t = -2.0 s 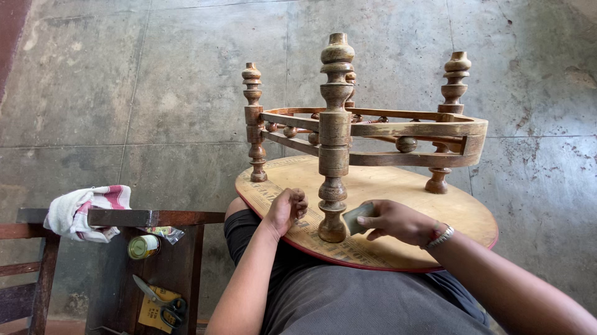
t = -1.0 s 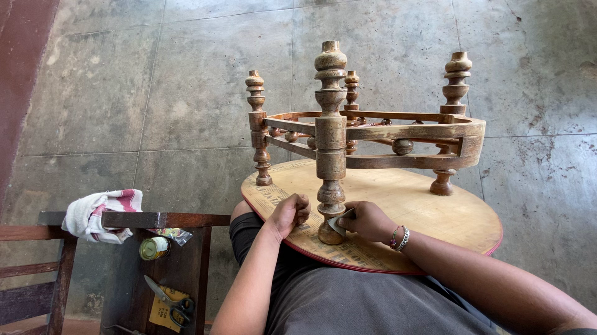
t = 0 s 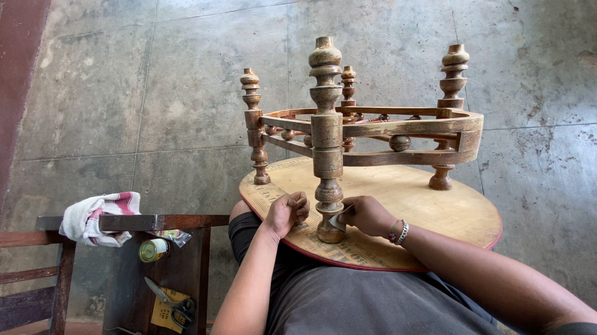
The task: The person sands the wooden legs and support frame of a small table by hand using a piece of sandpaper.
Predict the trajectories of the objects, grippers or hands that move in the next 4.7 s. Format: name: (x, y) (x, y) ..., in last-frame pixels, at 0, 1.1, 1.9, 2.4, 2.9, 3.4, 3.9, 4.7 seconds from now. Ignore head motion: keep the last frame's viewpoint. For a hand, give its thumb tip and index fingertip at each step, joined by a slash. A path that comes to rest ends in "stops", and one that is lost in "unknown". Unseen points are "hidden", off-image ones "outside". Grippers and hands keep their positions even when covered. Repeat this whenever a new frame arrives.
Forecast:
folded piece of sandpaper: (340, 219) (347, 207) (351, 205) (330, 204) (312, 203) (315, 209) (320, 210) (322, 214)
left hand: (295, 201)/(294, 204) (299, 189)/(302, 200) (314, 205)/(316, 204) (309, 200)/(312, 198) (318, 210)/(323, 203) (321, 218)/(328, 207) (325, 219)/(320, 183) (317, 227)/(303, 187)
right hand: (340, 219)/(337, 212) (342, 214)/(345, 215) (348, 205)/(360, 209) (327, 210)/(322, 206) (331, 209)/(325, 203) (345, 216)/(336, 204) (339, 216)/(341, 204) (338, 213)/(340, 202)

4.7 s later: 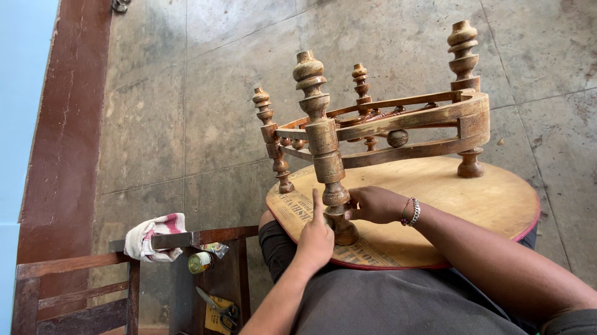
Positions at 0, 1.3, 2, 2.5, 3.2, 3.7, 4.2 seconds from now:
left hand: (327, 233)/(309, 194) (322, 230)/(326, 222) (321, 234)/(323, 231) (319, 236)/(320, 234) (321, 235)/(324, 233) (320, 240)/(326, 228) (324, 233)/(320, 225)
right hand: (345, 217)/(348, 205) (342, 217)/(350, 206) (342, 217)/(348, 210) (341, 218)/(352, 212) (340, 217)/(352, 212) (342, 217)/(359, 207) (335, 231)/(337, 219)

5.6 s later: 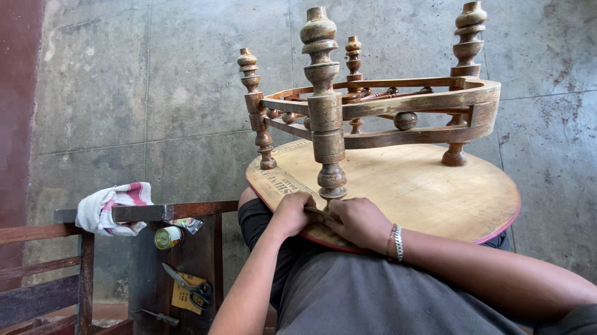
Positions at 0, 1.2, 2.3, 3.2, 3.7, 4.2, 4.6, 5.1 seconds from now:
folded piece of sandpaper: (317, 215) (329, 219) (340, 220) (344, 205) (347, 220) (344, 217) (346, 206) (346, 208)
left hand: (319, 219)/(310, 211) (328, 223)/(318, 216) (327, 221)/(321, 220) (338, 211)/(326, 216) (344, 229)/(331, 228) (342, 220)/(330, 225) stops
right hand: (327, 224)/(338, 218) (347, 225)/(353, 221) (358, 218)/(356, 215) (346, 207)/(350, 205) (352, 224)/(362, 215) (352, 219)/(357, 211) (348, 209)/(348, 205) (347, 212)/(345, 206)

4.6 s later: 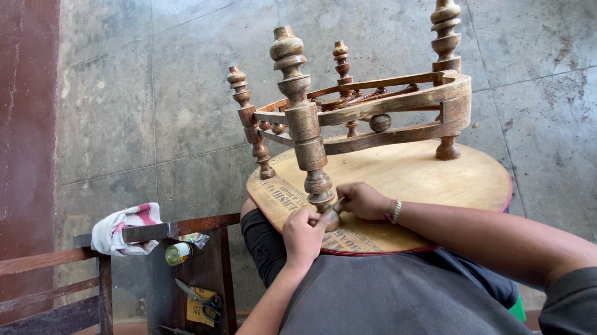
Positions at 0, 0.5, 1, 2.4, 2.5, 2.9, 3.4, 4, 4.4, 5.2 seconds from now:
folded piece of sandpaper: (335, 207) (336, 208) (339, 221) (336, 213) (336, 210) (332, 205) (338, 207) (329, 200) (335, 205) (326, 212)
left hand: (330, 217)/(317, 225) (330, 219)/(318, 226) (333, 231)/(322, 231) (336, 219)/(324, 224) (334, 219)/(323, 223) (299, 208)/(285, 211) (295, 200)/(281, 200) (293, 198)/(279, 198) (291, 197)/(286, 207) (323, 221)/(311, 221)
right hand: (339, 209)/(338, 205) (338, 212)/(336, 206) (348, 222)/(352, 214) (345, 217)/(350, 210) (339, 216)/(337, 214) (327, 216)/(337, 215) (340, 212)/(345, 215) (324, 203)/(321, 210) (337, 213)/(338, 215) (335, 217)/(343, 209)

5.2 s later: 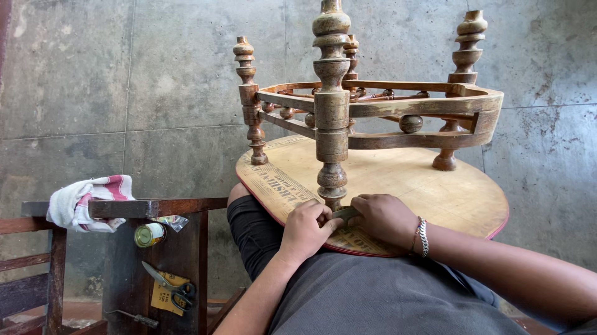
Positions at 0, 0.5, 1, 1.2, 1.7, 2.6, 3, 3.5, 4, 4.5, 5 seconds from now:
folded piece of sandpaper: (344, 215) (339, 217) (314, 211) (309, 214) (303, 216) (343, 216) (334, 220) (337, 221) (328, 218) (326, 210) (322, 202)
left hand: (342, 223)/(328, 222) (340, 228)/(327, 220) (314, 214)/(311, 212) (314, 223)/(309, 217) (308, 225)/(300, 219) (350, 228)/(331, 223) (342, 233)/(329, 214) (335, 234)/(330, 213) (320, 210)/(319, 204) (336, 230)/(315, 194) (339, 204)/(319, 180)
right hand: (353, 221)/(361, 213) (347, 223)/(356, 215) (322, 222)/(333, 216) (323, 228)/(326, 225) (317, 227)/(320, 227) (353, 220)/(360, 217) (352, 218)/(349, 216) (353, 225)/(357, 224) (332, 221)/(348, 225) (332, 219)/(348, 223) (419, 212)/(430, 217)

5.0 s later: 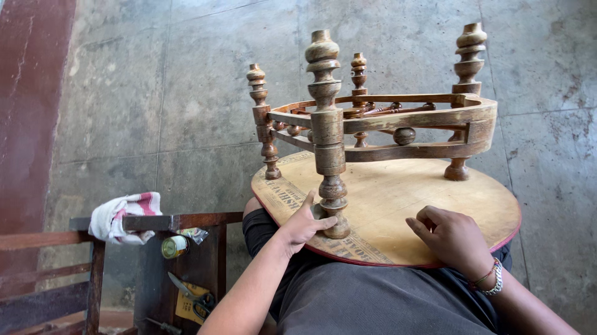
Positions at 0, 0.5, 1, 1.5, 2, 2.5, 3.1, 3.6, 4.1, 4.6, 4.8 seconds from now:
folded piece of sandpaper: (318, 213) (325, 213) (320, 217) (315, 207) (325, 215) hidden hidden (372, 220) (345, 198) (334, 216) hidden
left hand: (333, 215)/(317, 192) (304, 171)/(349, 190) (301, 186)/(341, 197) (327, 215)/(332, 211) (324, 225)/(320, 224) (329, 232)/(326, 230) (328, 235)/(328, 232) (384, 255)/(372, 234) (312, 199)/(312, 197) (312, 200)/(320, 201) (309, 198)/(321, 196)
right hand: (409, 222)/(422, 226) (410, 222)/(423, 227) (411, 222)/(423, 226) (416, 226)/(430, 230) (417, 223)/(431, 228) (418, 224)/(432, 230) (415, 223)/(430, 230) (370, 222)/(361, 227) (343, 196)/(343, 207) (338, 219)/(342, 223) (338, 221)/(342, 226)

